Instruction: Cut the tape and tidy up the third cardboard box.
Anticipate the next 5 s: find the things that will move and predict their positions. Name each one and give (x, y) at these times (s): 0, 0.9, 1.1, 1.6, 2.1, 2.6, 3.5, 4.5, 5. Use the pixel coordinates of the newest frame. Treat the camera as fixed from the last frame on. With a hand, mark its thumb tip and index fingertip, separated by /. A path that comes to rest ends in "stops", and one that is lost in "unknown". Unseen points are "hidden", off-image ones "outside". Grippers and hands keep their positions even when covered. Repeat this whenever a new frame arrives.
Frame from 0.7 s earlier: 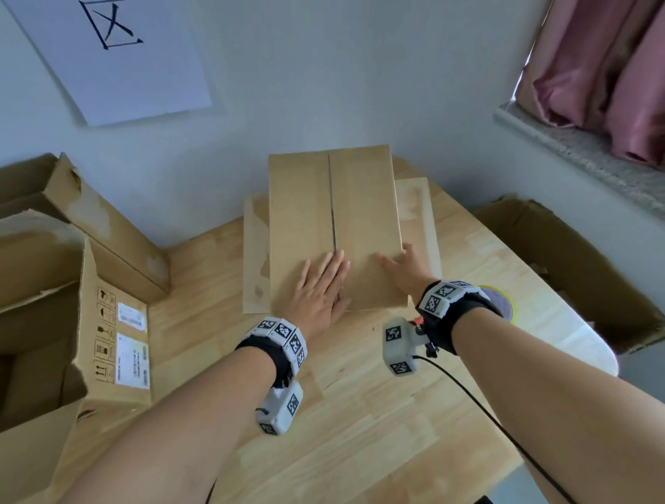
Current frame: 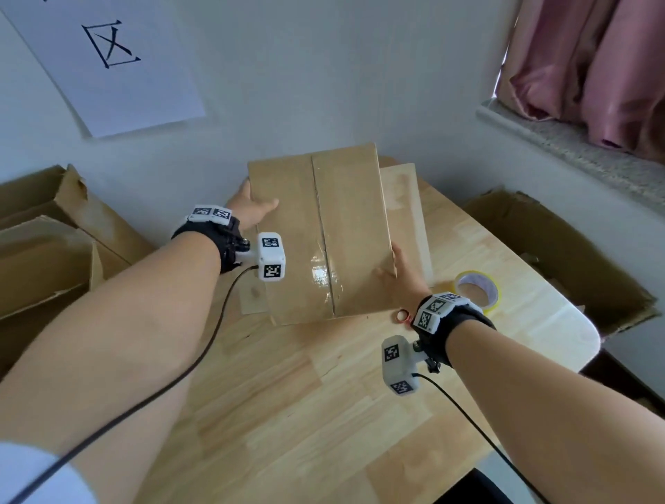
brown cardboard box with taped bottom: (324, 234) (302, 163) (325, 214) (328, 226) (331, 223) (331, 213) (338, 248) (310, 256) (271, 238)
left hand: (277, 198)/(254, 177) (246, 200)/(250, 130) (257, 237)/(258, 189) (286, 262)/(271, 224) (215, 195)/(237, 184) (224, 193)/(210, 218) (263, 290)/(285, 269) (262, 309)/(279, 292) (232, 298)/(246, 279)
right hand: (377, 268)/(389, 241) (354, 186)/(362, 199) (362, 229)/(369, 231) (370, 156)/(386, 149) (384, 190)/(389, 178) (376, 205)/(401, 166) (365, 246)/(386, 231) (368, 227)/(364, 210) (353, 221)/(363, 217)

